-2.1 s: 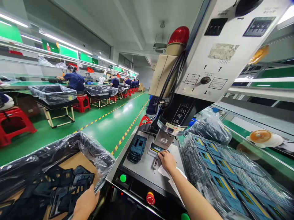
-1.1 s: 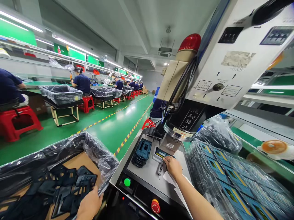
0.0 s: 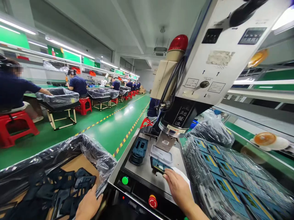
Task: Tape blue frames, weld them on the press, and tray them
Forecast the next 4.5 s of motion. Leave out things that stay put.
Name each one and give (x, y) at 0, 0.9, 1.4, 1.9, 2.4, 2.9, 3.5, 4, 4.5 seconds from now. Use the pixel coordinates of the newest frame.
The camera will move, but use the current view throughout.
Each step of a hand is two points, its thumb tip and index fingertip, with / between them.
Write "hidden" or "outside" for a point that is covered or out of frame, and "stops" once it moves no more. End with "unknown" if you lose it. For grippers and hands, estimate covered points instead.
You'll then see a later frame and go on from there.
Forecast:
blue plastic frame: (160, 166) outside outside outside outside outside outside outside outside
left hand: (98, 192)/(95, 185) outside outside outside/(141, 214) (141, 218)/(139, 215) (134, 206)/(131, 207) (136, 208)/(132, 208) outside/(136, 203) outside/(134, 201)

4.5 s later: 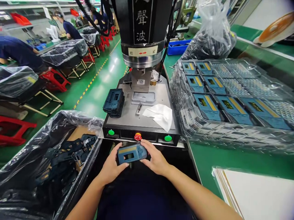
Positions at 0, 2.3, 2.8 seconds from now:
blue plastic frame: (132, 153) (239, 84) (239, 84)
left hand: (127, 163)/(121, 144) (102, 151)/(95, 145) (102, 152)/(95, 145)
right hand: (142, 159)/(140, 142) (177, 91)/(174, 89) (111, 114)/(111, 108)

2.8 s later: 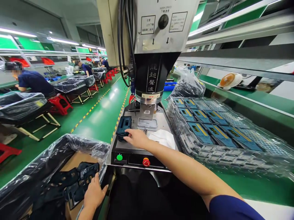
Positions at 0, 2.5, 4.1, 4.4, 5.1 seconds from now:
blue plastic frame: (124, 125) hidden hidden hidden (144, 196)
right hand: (125, 138)/(124, 133) outside outside outside (204, 181)/(203, 179)

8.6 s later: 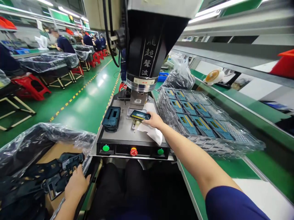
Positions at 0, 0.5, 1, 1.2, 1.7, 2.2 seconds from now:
left hand: (87, 172)/(81, 166) (86, 173)/(82, 165) (86, 173)/(82, 164) (87, 173)/(82, 165) (86, 174)/(83, 165) (91, 170)/(86, 162)
right hand: (142, 121)/(146, 113) (141, 116)/(141, 109) (139, 114)/(139, 109) (138, 114)/(139, 110) (136, 116)/(136, 115) (143, 139)/(144, 143)

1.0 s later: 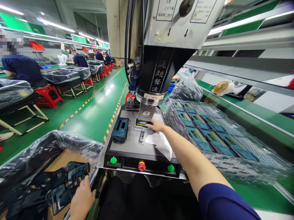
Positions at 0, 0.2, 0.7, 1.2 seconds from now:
left hand: (91, 187)/(88, 177) (92, 187)/(88, 177) (91, 188)/(88, 177) (97, 184)/(92, 175)
right hand: (147, 125)/(147, 120) (146, 125)/(146, 121) (144, 127)/(144, 127) (152, 153)/(153, 158)

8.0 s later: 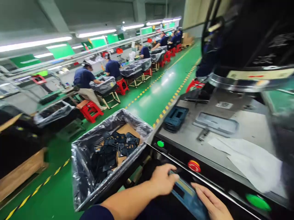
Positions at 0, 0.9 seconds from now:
blue plastic frame: (187, 196) (184, 190)
yellow tape strip: (185, 187) (180, 181)
left hand: (178, 177)/(176, 170) (172, 170)/(169, 167)

